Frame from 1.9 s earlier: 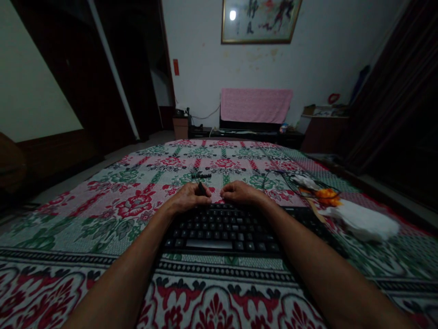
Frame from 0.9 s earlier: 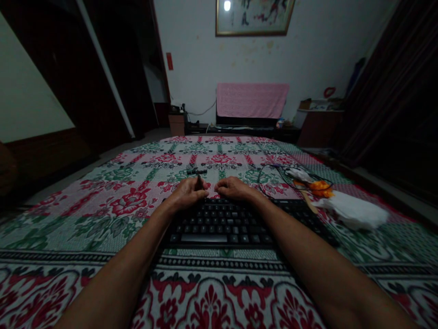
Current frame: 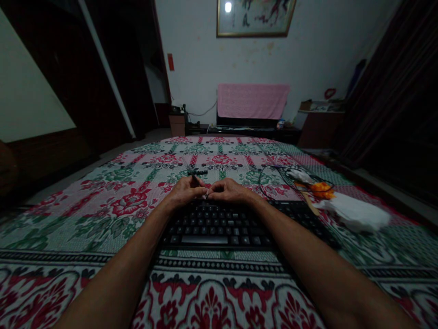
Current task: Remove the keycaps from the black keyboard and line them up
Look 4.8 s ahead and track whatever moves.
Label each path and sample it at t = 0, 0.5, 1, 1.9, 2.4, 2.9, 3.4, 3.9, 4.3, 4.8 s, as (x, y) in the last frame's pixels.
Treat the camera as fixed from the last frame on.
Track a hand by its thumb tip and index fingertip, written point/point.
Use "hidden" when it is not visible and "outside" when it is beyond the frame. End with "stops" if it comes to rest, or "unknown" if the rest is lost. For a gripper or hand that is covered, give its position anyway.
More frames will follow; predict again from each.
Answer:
dark keycap prying tool: (195, 181) (193, 180) (193, 180) (202, 184) (208, 185) (201, 181) stops
black keycap: (207, 195) (211, 184) (208, 171) stops
black keycap: hidden hidden hidden hidden hidden (212, 197) (214, 195) (217, 175) (215, 171) (214, 171)
left hand: (209, 190)/(205, 186) (207, 189)/(203, 186) (208, 189)/(203, 186) (214, 196)/(211, 191) (216, 196)/(215, 193) (214, 191)/(211, 187) stops
right hand: (209, 197)/(208, 198) (213, 185)/(213, 187) (211, 171)/(210, 170) (234, 188)/(228, 189) (233, 189)/(226, 190) (226, 191)/(221, 190) (217, 198)/(213, 198) (219, 176)/(218, 177) (216, 170)/(216, 170) (221, 172)/(220, 177)

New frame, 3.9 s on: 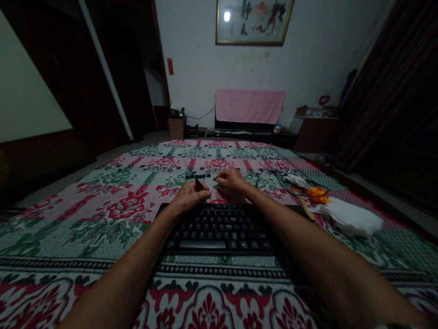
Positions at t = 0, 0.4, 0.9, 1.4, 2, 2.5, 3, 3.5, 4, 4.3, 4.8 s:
black keyboard: (238, 228) (238, 228) (238, 228) (238, 228) (231, 229) (216, 218) stops
left hand: (213, 193)/(209, 190) (212, 194)/(208, 191) (213, 194)/(209, 191) (214, 198)/(210, 194) (208, 199)/(209, 196) (198, 191)/(197, 188) (203, 195)/(201, 192) (202, 193)/(202, 190) (203, 190)/(199, 187) (206, 190)/(202, 187) (208, 190)/(203, 186)
right hand: (218, 180)/(217, 181) (215, 174)/(214, 174) (219, 176)/(218, 181) (232, 207)/(233, 210) (224, 200)/(228, 208) (219, 196)/(213, 199) (218, 195)/(213, 199) (217, 195)/(213, 198) (214, 195)/(208, 194) (210, 197)/(205, 193) (214, 197)/(211, 197)

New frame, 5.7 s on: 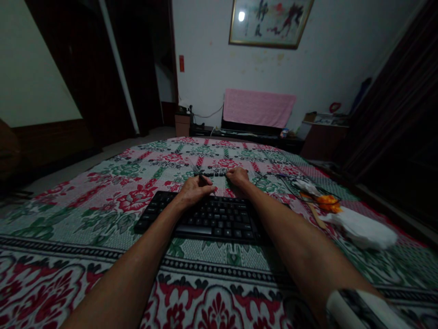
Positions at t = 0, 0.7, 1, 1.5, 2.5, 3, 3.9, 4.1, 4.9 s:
dark keycap prying tool: (203, 180) (204, 181) (205, 182) (208, 185) (207, 182) (216, 184) (201, 181) stops
black keycap: hidden hidden hidden hidden hidden (230, 199) (235, 187) (234, 178) (231, 174)
left hand: (217, 188)/(212, 184) (217, 189)/(212, 186) (218, 192)/(213, 188) (217, 194)/(213, 190) (221, 190)/(214, 187) (229, 194)/(223, 190) (210, 186)/(206, 184) stops
right hand: (228, 174)/(226, 175) (237, 186)/(233, 188) (248, 195)/(242, 197) (248, 198)/(245, 203) (242, 199)/(237, 194) (231, 205)/(226, 198) (238, 190)/(235, 188) (236, 181)/(234, 180) (235, 176)/(232, 177)

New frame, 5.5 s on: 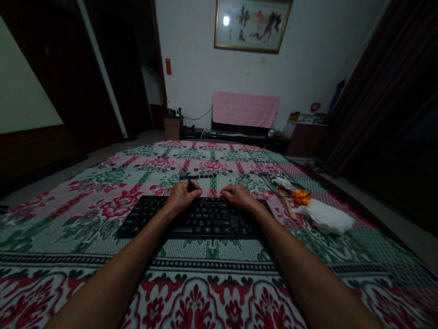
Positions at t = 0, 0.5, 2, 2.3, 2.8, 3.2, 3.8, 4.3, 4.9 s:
dark keycap prying tool: (190, 186) (198, 187) (200, 187) (201, 187) (198, 185) stops
black keycap: hidden hidden hidden hidden hidden (209, 195) (208, 195) (220, 176) (220, 175)
left hand: (201, 191)/(198, 189) (207, 193)/(205, 191) (209, 194)/(206, 192) (209, 195)/(207, 193) (207, 192)/(204, 190) stops
right hand: (223, 193)/(220, 196) (223, 192)/(221, 196) (224, 193)/(220, 194) (224, 192)/(220, 194) (223, 193)/(220, 194) (213, 197)/(208, 193) (212, 197)/(210, 196) (222, 177)/(220, 176) (223, 176)/(220, 177)

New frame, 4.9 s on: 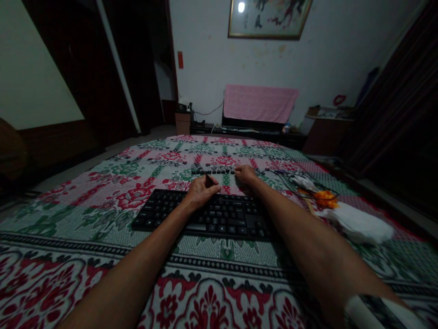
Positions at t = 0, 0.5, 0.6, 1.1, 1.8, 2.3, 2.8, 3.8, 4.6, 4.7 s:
dark keycap prying tool: (209, 180) (212, 182) (213, 183) (219, 185) (220, 185) (219, 182) (216, 181) (211, 183) stops
black keycap: hidden hidden hidden hidden hidden hidden (227, 193) (233, 196) (238, 172) (238, 172)
left hand: (221, 187)/(217, 184) (223, 189)/(219, 187) (225, 190)/(222, 188) (228, 193)/(226, 191) (228, 190)/(226, 188) (227, 188)/(224, 187) (228, 188)/(222, 185) (221, 191)/(218, 189) stops
right hand: (236, 173)/(233, 173) (244, 191)/(239, 195) (244, 191)/(241, 197) (243, 191)/(240, 197) (243, 191)/(240, 196) (242, 191)/(240, 197) (232, 196)/(224, 191) (235, 195)/(234, 197) (241, 173)/(238, 173) (240, 173)/(238, 173)

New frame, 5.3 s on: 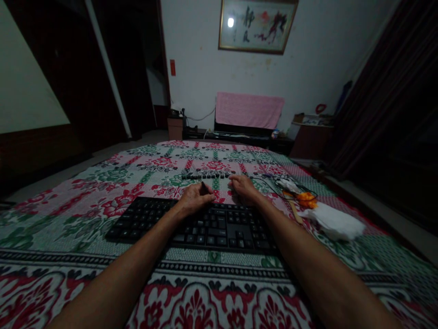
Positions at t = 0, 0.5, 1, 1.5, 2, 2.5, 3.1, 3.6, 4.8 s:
black keycap: hidden hidden hidden (218, 200) (223, 196) (233, 175) stops
right hand: (234, 181)/(228, 179) (238, 193)/(230, 193) (237, 194)/(230, 195) (222, 203)/(216, 201) (227, 196)/(223, 196) (234, 176)/(233, 174) stops

